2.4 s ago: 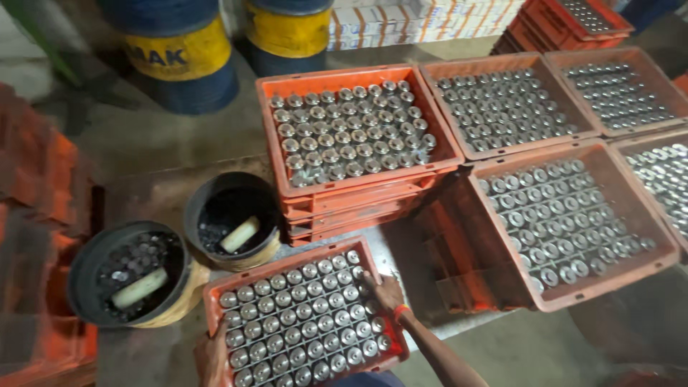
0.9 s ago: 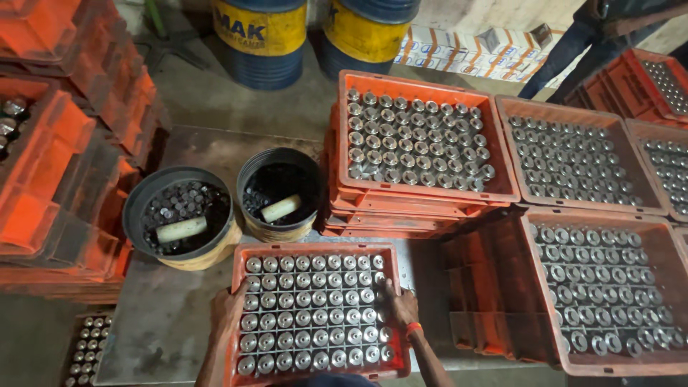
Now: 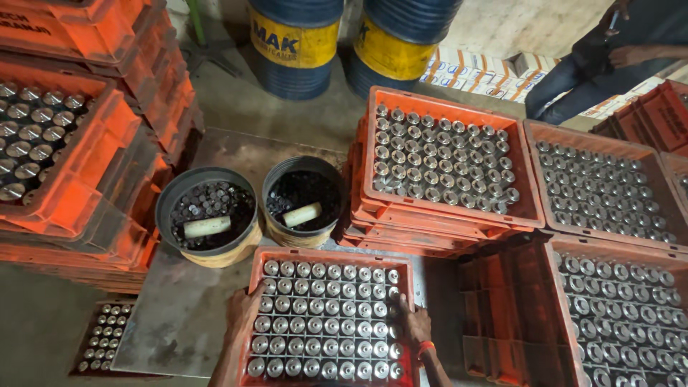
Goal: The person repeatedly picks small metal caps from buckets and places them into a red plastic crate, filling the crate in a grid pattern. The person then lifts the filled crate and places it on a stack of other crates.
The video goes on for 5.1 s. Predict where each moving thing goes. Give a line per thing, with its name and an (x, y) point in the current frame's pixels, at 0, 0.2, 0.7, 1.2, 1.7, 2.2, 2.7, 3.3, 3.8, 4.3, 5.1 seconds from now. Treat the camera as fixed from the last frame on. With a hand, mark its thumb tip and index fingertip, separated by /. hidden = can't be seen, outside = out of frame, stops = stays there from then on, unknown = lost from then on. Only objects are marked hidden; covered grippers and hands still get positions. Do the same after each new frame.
right hand: (400, 295)/(406, 307) (400, 294)/(409, 306) (400, 296)/(396, 309) (403, 295)/(395, 308) (403, 295)/(400, 310) (404, 293)/(404, 308) (399, 295)/(398, 307) stops

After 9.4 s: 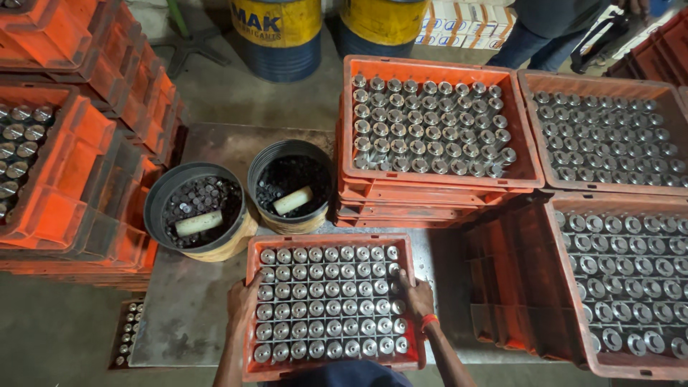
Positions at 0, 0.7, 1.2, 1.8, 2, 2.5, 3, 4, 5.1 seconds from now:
handful of small dark metal caps: hidden hidden hidden hidden hidden hidden (273, 171) (343, 327) (358, 327)
left hand: (262, 271)/(256, 279) (262, 269)/(247, 279) (293, 212)/(288, 198) (300, 188)/(301, 180) (300, 187)/(301, 177) (296, 174)/(290, 169) (282, 156)/(280, 160) (336, 301)/(341, 301) (355, 300)/(360, 302)
right hand: (401, 272)/(403, 284) (403, 271)/(403, 281) (408, 269)/(410, 282) (397, 275)/(395, 285) (396, 276)/(395, 284) (394, 275)/(395, 285) (394, 273)/(397, 281) (352, 309)/(352, 297) (363, 307)/(362, 296)

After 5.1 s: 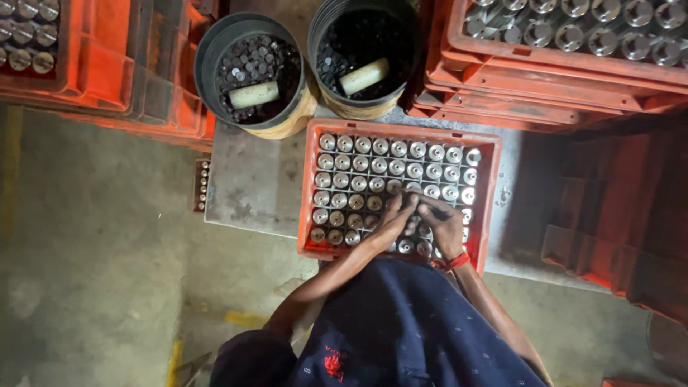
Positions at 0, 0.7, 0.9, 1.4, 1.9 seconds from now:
handful of small dark metal caps: (412, 223) (390, 212) (401, 213) (378, 205) (369, 207)
left hand: (414, 197)/(418, 199) (392, 189)/(395, 196) (396, 190)/(404, 191) (376, 190)/(386, 194) (370, 188)/(381, 190)
right hand: (421, 205)/(422, 194) (454, 186)/(460, 171) (417, 202)/(423, 186) (455, 205)/(455, 186) (448, 198)/(447, 189)

